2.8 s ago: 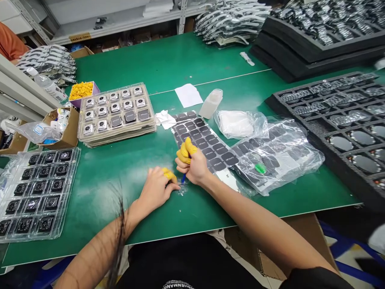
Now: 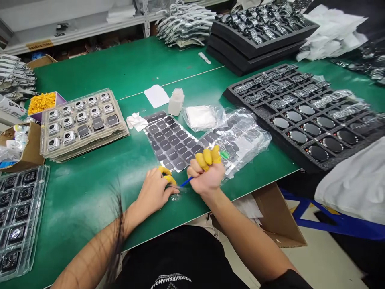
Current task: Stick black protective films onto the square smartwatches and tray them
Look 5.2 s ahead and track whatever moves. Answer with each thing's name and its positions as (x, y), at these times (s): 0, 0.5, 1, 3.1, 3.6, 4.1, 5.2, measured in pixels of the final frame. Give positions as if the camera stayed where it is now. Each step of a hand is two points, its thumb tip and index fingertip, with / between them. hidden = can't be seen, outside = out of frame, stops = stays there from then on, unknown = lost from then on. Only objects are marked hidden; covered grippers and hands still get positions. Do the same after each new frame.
blue pen-like scraper tool: (186, 182) (279, 250) (295, 222) hidden (39, 147) (28, 135) (28, 135)
clear plastic film scrap: (176, 195) (237, 231) hidden hidden hidden hidden hidden
square silver smartwatch: (69, 137) (69, 137) (69, 137) (69, 137) (69, 137) (69, 137) (98, 153)
right hand: (216, 144)/(210, 165) (270, 211)/(271, 222) (272, 215)/(281, 217) unknown

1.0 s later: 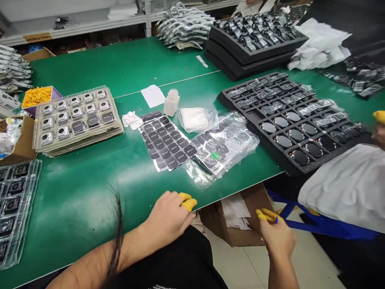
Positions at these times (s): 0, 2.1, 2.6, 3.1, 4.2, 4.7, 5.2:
blue pen-like scraper tool: (277, 221) hidden (32, 142) (22, 130) stops
square silver smartwatch: (63, 132) (63, 132) (63, 132) (63, 132) (91, 150) (97, 161) (95, 159)
large sheet of black films: (168, 143) (168, 143) (168, 143) (168, 143) (167, 145) (164, 140) (149, 144)
left hand: (196, 216)/(195, 206) (146, 194)/(147, 191) unknown

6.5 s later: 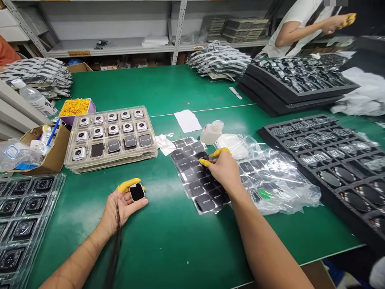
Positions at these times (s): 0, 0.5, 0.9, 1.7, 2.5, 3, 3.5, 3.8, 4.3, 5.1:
square silver smartwatch: (137, 192) (137, 193) (138, 193) (139, 201) (129, 205) (137, 194) (136, 196) (131, 189) (131, 191) (139, 198)
small clear sheet of black films: (196, 173) (199, 160) (219, 157) (220, 161) (143, 226) (146, 210) (148, 203) (147, 203) (145, 207) (145, 207)
crumpled white wiping cloth: (165, 144) (165, 144) (165, 144) (165, 144) (165, 144) (165, 144) (165, 144) (165, 144) (165, 144) (137, 195)
black protective film with logo: hidden hidden hidden hidden (157, 281) (168, 245) (161, 229) stops
black protective film with logo: hidden hidden hidden hidden (135, 274) (149, 249) (146, 235) stops
left hand: (148, 200)/(139, 183) (148, 201)/(140, 184) (148, 202)/(142, 186) (147, 215)/(144, 188) (134, 225)/(137, 191) (144, 202)/(139, 183) (141, 204)/(137, 191) (140, 206)/(123, 177) (136, 194)/(130, 184) (144, 206)/(146, 188)
right hand: (202, 161)/(212, 159) (225, 157)/(225, 160) (241, 149)/(244, 155) (233, 144)/(240, 139) (141, 196)/(136, 224) (153, 181)/(141, 211) (163, 182)/(164, 172) (155, 186)/(151, 179) (159, 169)/(159, 163) (146, 195)/(137, 195)

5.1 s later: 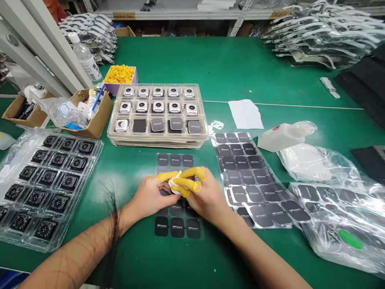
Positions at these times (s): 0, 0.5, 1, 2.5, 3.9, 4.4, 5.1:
square silver smartwatch: (171, 186) (174, 187) (175, 183) (191, 184) (193, 184) (174, 165) (141, 126)
crumpled white wiping cloth: (175, 184) (173, 193) (201, 178) (220, 176) stops
black protective film with logo: (193, 228) (193, 228) (193, 228) (201, 185) (193, 184) (174, 165) (141, 126)
left hand: (177, 197)/(182, 178) (180, 198)/(182, 179) (182, 194)/(177, 174) (197, 199)/(195, 177) (198, 199)/(195, 178) (188, 181)/(178, 153) (119, 131)/(118, 122)
right hand: (184, 186)/(176, 184) (186, 184)/(179, 183) (202, 174)/(203, 175) (207, 185)/(207, 178) (199, 200)/(198, 179) (181, 203)/(179, 184) (183, 204)/(178, 189)

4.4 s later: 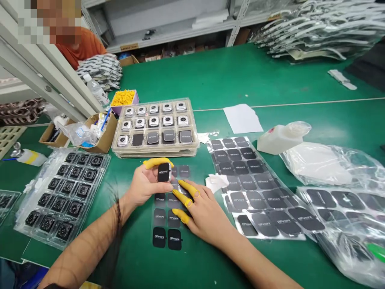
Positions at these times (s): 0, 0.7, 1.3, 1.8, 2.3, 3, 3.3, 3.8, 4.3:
square silver smartwatch: (164, 173) (137, 140) stops
square silver smartwatch: (123, 140) (121, 140) (186, 195) (181, 185) (182, 188) (185, 192) (187, 194) (185, 189) (184, 190)
crumpled white wiping cloth: (217, 183) (217, 183) (217, 183) (217, 183) (217, 183) (191, 199) (192, 201) (199, 182) (212, 180)
black protective film with logo: (164, 173) (137, 140) stops
left hand: (173, 186)/(169, 162) (122, 145)/(121, 138) (193, 206)/(185, 196) (189, 198)/(181, 179) (190, 201)/(182, 181) (189, 206)/(187, 186) (189, 207)/(188, 187) (190, 205)/(185, 185) (190, 205)/(184, 183)
right hand: (177, 209)/(174, 191) (180, 210)/(174, 196) (190, 196)/(187, 190) (199, 241)/(195, 243) (197, 227)/(192, 219) (189, 192)/(186, 191) (189, 193)/(188, 191) (198, 184)/(197, 182) (180, 239)/(178, 223)

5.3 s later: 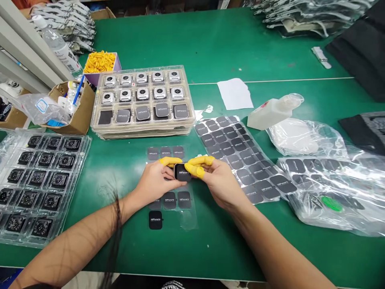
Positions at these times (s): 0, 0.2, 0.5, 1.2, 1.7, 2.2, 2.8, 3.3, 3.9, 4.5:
square silver smartwatch: (182, 172) (182, 172) (182, 172) (182, 171) (173, 162) (102, 119) stops
square silver smartwatch: (108, 98) (108, 98) (108, 98) (108, 98) (108, 98) (108, 98) (106, 91) (176, 176) (172, 172) (174, 175)
crumpled white wiping cloth: (202, 157) (202, 157) (202, 157) (202, 157) (202, 157) (202, 157) (202, 157) (202, 157) (205, 160) (173, 167)
black protective film with logo: (183, 172) (183, 172) (183, 172) (182, 171) (173, 162) (102, 119) stops
left hand: (186, 185)/(182, 165) (185, 184)/(183, 169) (185, 184)/(183, 167) (186, 183)/(182, 167) (182, 177)/(172, 155) (104, 119)/(100, 104) (117, 104)/(112, 105) (183, 187)/(177, 184) (178, 183)/(172, 166) (179, 186)/(174, 168)
right hand: (187, 168)/(188, 164) (185, 168)/(186, 165) (185, 167)/(186, 164) (190, 166)/(193, 157) (186, 175)/(185, 156) (171, 187)/(166, 173) (179, 184)/(174, 172) (184, 177)/(180, 170) (201, 167)/(201, 158) (179, 172)/(177, 170)

